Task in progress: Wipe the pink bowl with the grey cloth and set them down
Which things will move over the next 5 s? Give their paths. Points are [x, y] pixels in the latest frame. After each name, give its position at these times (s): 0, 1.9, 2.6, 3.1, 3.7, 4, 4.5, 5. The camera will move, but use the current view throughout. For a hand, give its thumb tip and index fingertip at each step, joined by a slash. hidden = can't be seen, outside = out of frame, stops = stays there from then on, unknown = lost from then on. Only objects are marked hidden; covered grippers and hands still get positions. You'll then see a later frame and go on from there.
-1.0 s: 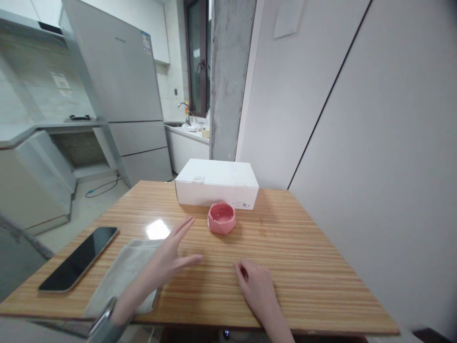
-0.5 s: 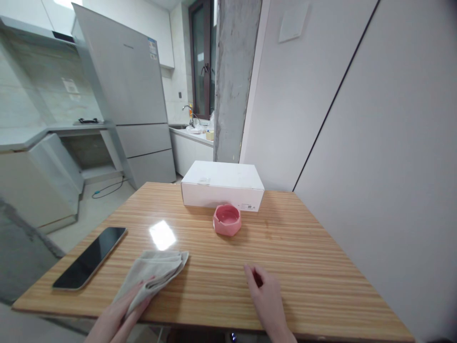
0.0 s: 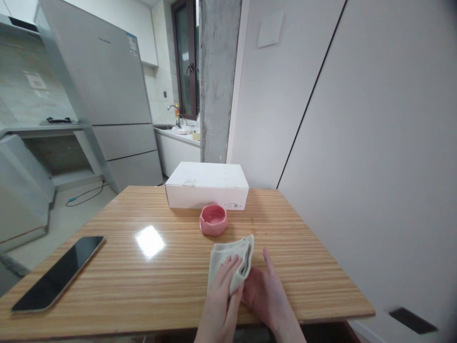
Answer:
pink faceted bowl: [214, 220] [210, 239] [215, 222] [205, 236] [209, 232] [207, 242] [219, 226] [215, 228]
grey cloth: [231, 261] [217, 224] [227, 217] [216, 237] [218, 238] [219, 241] [229, 225] [225, 235]
left hand: [239, 288]/[242, 263] [205, 210]/[217, 215] [215, 219]/[213, 210] [212, 211]/[219, 223] [204, 209]/[216, 220] [211, 219]/[220, 227] [213, 219]/[219, 220] [214, 221]/[221, 219]
right hand: [260, 249]/[236, 258] [224, 240]/[211, 229] [222, 230]/[213, 218] [213, 252]/[205, 237] [217, 251]/[209, 239] [217, 255]/[208, 245] [229, 238]/[221, 234] [221, 247]/[215, 236]

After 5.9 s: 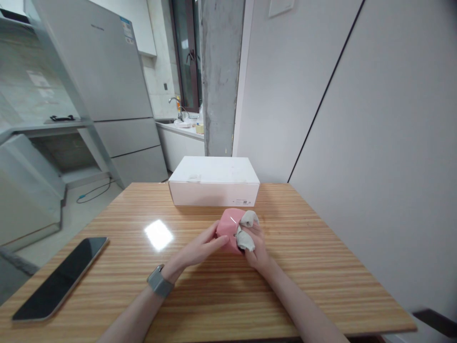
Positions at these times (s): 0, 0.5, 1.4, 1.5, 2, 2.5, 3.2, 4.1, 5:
pink faceted bowl: [231, 230] [216, 244] [216, 245] [217, 245] [227, 233] [220, 242] [217, 243] [217, 223] [226, 229]
grey cloth: [246, 232] [230, 257] [230, 259] [232, 258] [242, 240] [234, 252] [228, 260] [249, 216] [243, 218]
left hand: [228, 238]/[233, 222] [221, 222]/[229, 226] [219, 221]/[227, 226] [220, 223]/[226, 223] [222, 227]/[230, 222] [221, 221]/[227, 221] [220, 217]/[227, 224] [219, 220]/[216, 215] [214, 213]/[225, 214]
right hand: [242, 244]/[233, 238] [224, 266]/[217, 252] [225, 267]/[216, 252] [227, 265]/[218, 250] [234, 252]/[226, 234] [229, 263]/[220, 245] [226, 263]/[216, 250] [256, 210]/[251, 207] [245, 217]/[239, 212]

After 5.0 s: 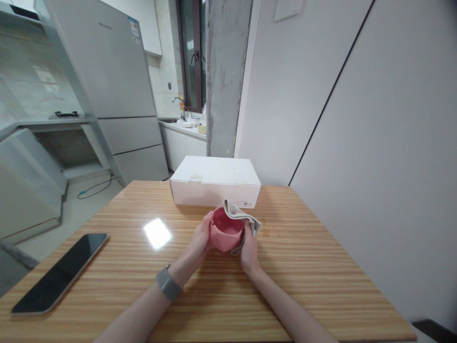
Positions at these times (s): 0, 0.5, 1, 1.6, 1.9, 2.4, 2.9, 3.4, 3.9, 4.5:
pink faceted bowl: [226, 230] [232, 243] [230, 226] [228, 230] [229, 223] [232, 232] [231, 224] [231, 229] [231, 223] [232, 229]
grey cloth: [243, 220] [242, 215] [244, 216] [247, 214] [245, 219] [246, 212] [248, 218] [247, 211] stops
left hand: [215, 213]/[226, 215] [219, 218]/[234, 232] [221, 218]/[231, 217] [218, 217]/[229, 222] [223, 221]/[229, 215] [222, 222]/[229, 225] [228, 225]/[230, 219] [222, 222]/[228, 228] [224, 221]/[230, 222] [221, 219]/[227, 228]

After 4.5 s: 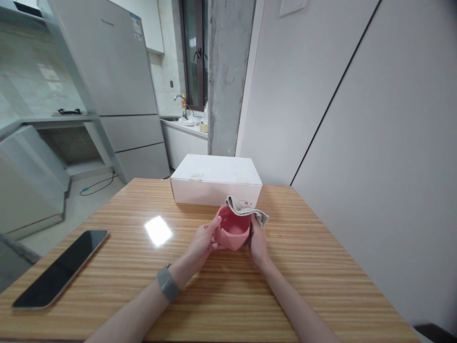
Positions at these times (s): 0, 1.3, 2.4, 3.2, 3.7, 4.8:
pink faceted bowl: [232, 228] [219, 213] [271, 223] [288, 221] stops
grey cloth: [248, 212] [234, 236] [314, 280] stops
left hand: [221, 218]/[227, 226] [229, 229]/[208, 200] [285, 242]/[266, 211] [294, 231]/[272, 207] [206, 264]/[205, 272] [201, 271]/[196, 282]
right hand: [252, 213]/[245, 207] [243, 216]/[225, 216] [305, 315]/[290, 272] [309, 302]/[293, 272] [246, 267]/[246, 277] [244, 271]/[248, 284]

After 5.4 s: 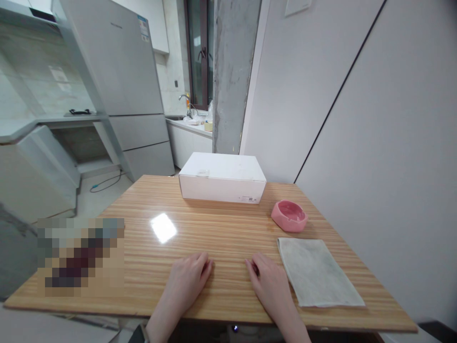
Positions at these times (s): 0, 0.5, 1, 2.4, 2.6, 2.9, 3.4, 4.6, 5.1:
pink faceted bowl: [289, 216] [289, 216] [289, 216] [289, 216] [289, 216] [289, 216] [294, 217] [173, 206] [170, 207]
grey cloth: [316, 272] [316, 272] [316, 272] [316, 272] [316, 272] [316, 272] [316, 272] [316, 266] [225, 269]
left hand: [209, 260]/[205, 270] [209, 261]/[206, 269] [208, 261]/[205, 269] [147, 237]/[127, 229] [158, 237]/[139, 228] [256, 256]/[257, 231] [313, 225]/[291, 199] [180, 207]/[167, 192] [209, 263]/[210, 241]
right hand: [249, 261]/[253, 273] [249, 261]/[253, 273] [249, 261]/[252, 274] [250, 261]/[253, 273] [251, 260]/[253, 272] [279, 273]/[280, 286] [310, 296]/[313, 314] [310, 290]/[308, 275] [212, 303]/[208, 281]

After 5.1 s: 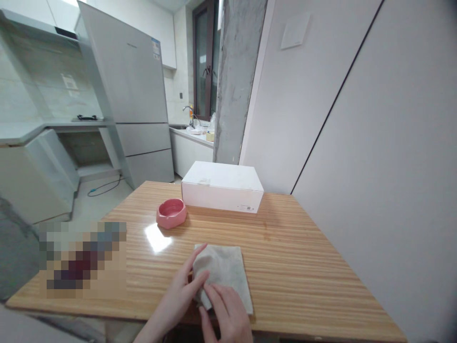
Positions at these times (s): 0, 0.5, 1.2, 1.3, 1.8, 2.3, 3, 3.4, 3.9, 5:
grey cloth: [223, 275] [141, 281] [134, 277] stops
left hand: [208, 269]/[209, 248] [131, 267]/[132, 259] [207, 265]/[206, 275] stops
right hand: [209, 308]/[206, 286] [260, 294]/[257, 281] [245, 267]/[247, 280] [244, 269]/[246, 282] stops

